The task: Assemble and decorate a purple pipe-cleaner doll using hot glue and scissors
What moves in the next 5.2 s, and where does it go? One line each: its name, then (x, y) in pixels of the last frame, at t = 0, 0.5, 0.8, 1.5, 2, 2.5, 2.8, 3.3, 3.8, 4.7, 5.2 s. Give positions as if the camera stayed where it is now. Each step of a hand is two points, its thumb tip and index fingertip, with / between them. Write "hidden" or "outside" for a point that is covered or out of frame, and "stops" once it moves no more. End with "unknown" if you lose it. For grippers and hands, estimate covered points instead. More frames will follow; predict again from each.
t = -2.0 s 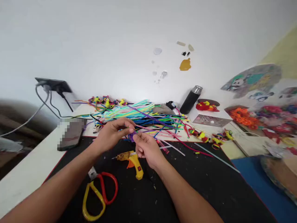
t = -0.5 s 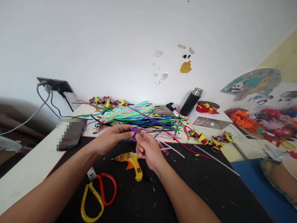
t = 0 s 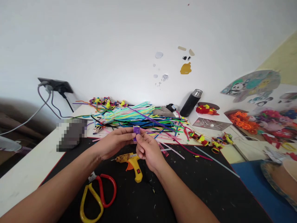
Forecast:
purple pipe-cleaner doll piece: (136, 132) (137, 132) (135, 130) (136, 130) (134, 131) (135, 133) (133, 131) (116, 134) (84, 131) (62, 143) (104, 149)
yellow hot glue gun: (132, 162) (132, 162) (132, 162) (132, 162) (132, 162) (132, 162) (132, 162) (132, 162) (130, 162) (134, 154) (134, 141)
left hand: (138, 134)/(142, 134) (139, 135)/(142, 134) (138, 132)/(142, 130) (139, 132)/(143, 130) (139, 130)/(142, 127) (138, 131)/(141, 129) (140, 136)/(143, 131) (122, 138)/(125, 135) (87, 134)/(97, 130) (66, 148)/(81, 141) (108, 155)/(115, 150)
right hand: (137, 134)/(135, 137) (137, 134)/(136, 137) (139, 132)/(140, 143) (136, 134)/(135, 142) (133, 136)/(132, 143) (132, 137)/(132, 144) (131, 138)/(130, 140) (136, 135)/(136, 141) (128, 163)/(135, 161) (134, 154)/(141, 162) (138, 140)/(138, 152)

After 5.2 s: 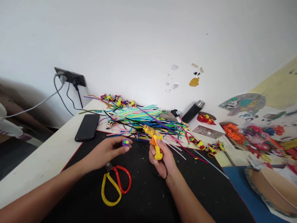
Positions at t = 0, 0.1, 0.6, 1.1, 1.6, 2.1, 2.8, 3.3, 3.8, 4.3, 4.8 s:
purple pipe-cleaner doll piece: (126, 143) (129, 140) (131, 129) (126, 131) (127, 131) (128, 133) stops
yellow hot glue gun: (154, 138) (156, 135) (158, 129) (147, 136) (150, 137) stops
left hand: (131, 148)/(134, 145) (134, 144)/(136, 142) (133, 131)/(133, 130) (128, 133)/(128, 130) (129, 134)/(129, 132) (130, 136)/(130, 133) stops
right hand: (157, 138)/(154, 148) (161, 134)/(155, 143) (157, 130)/(149, 133) (145, 140)/(139, 142) (147, 137)/(142, 147) (144, 139)/(143, 152) (144, 139)/(143, 154) (144, 140)/(145, 157) (144, 139)/(145, 159) (145, 139)/(145, 157) (145, 138)/(146, 156)

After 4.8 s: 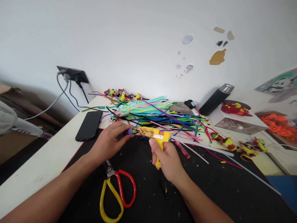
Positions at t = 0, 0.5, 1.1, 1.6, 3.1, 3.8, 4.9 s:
right hand: (150, 138)/(153, 160) (150, 138)/(153, 163) (149, 138)/(154, 165) (148, 141)/(152, 165) (146, 141)/(153, 168) (148, 140)/(153, 167) (149, 140)/(150, 159)

